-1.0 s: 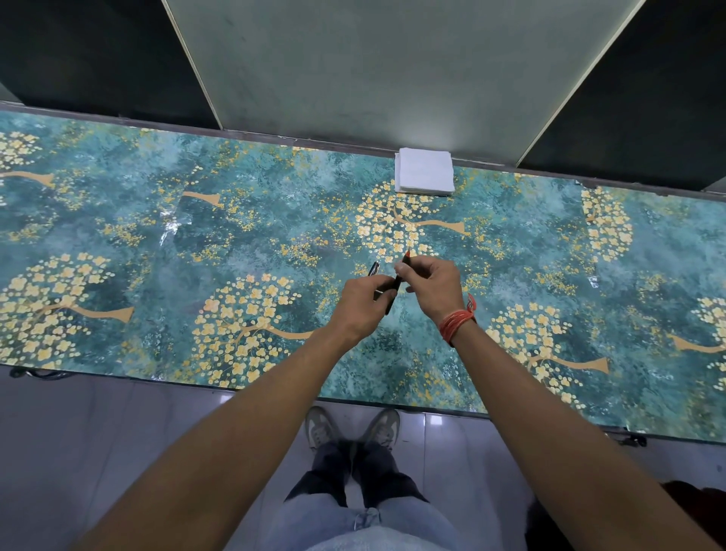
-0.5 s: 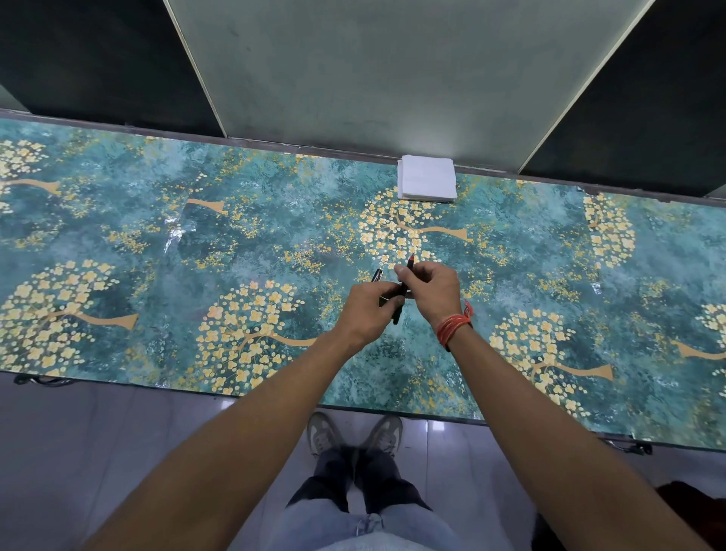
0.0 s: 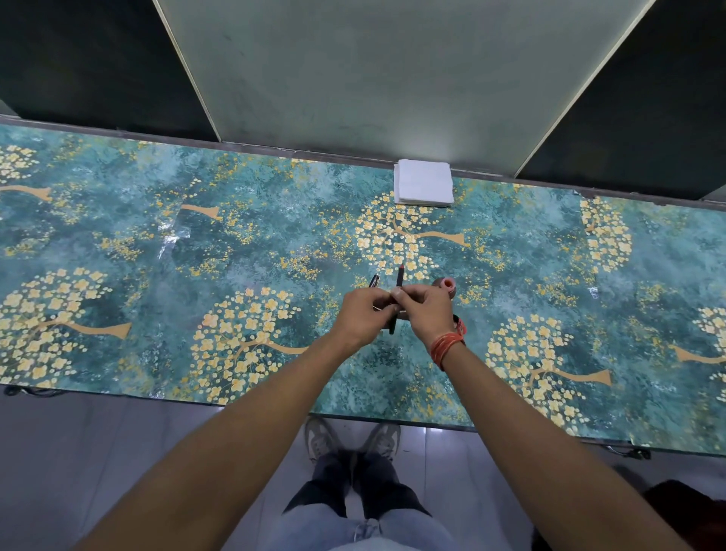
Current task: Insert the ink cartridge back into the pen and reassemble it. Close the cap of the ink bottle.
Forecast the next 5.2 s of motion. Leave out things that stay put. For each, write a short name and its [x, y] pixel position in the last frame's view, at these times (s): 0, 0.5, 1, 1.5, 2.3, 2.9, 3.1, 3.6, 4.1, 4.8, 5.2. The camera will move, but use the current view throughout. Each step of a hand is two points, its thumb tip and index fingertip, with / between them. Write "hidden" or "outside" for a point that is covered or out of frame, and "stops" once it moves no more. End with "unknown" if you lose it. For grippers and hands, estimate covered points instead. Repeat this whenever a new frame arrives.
black fountain pen: [396, 299] [402, 310] [391, 305] [397, 309] [391, 280] [394, 274] stops
black pen cap with clip: [373, 281] [376, 277] [374, 266] [390, 277] [393, 254] stops
round black ink bottle cap: hidden [452, 317] [452, 317] [452, 317] [452, 317] [452, 317] [452, 317] [471, 281] [459, 278] stops
left hand: [395, 306]/[397, 309] [379, 282]/[368, 290] [366, 265]/[371, 268] [388, 278]/[388, 278] [381, 267]/[384, 276] [408, 284]/[404, 271] [433, 302]/[428, 272] [449, 300]/[450, 283] [446, 297]/[450, 281] [438, 294]/[450, 285] [448, 297]/[451, 283]
right hand: [396, 291]/[392, 298] [398, 301]/[401, 300] [390, 300]/[387, 298] [393, 297]/[392, 299] [388, 270]/[389, 278] [423, 314]/[434, 314] [441, 323]/[455, 315] [457, 293]/[460, 272] [443, 286]/[452, 277] [434, 282]/[460, 289] [446, 280]/[466, 290]

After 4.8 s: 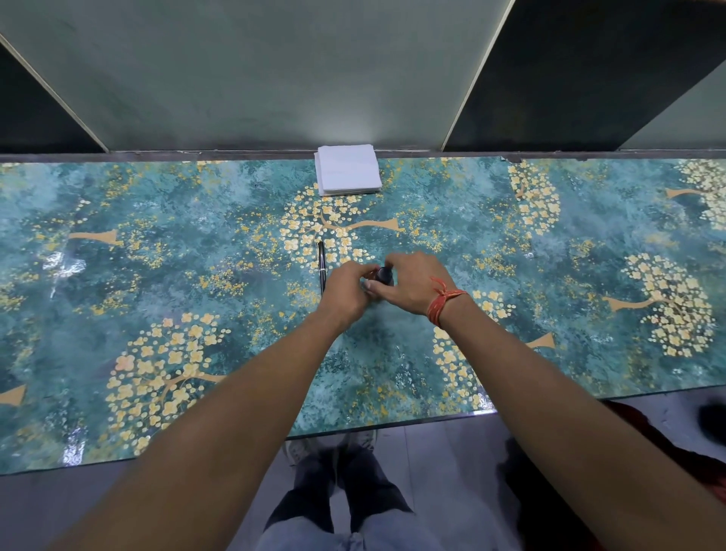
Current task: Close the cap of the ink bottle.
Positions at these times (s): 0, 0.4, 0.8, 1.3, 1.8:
right hand: [365, 279]/[394, 281] [377, 275]/[399, 282] stops

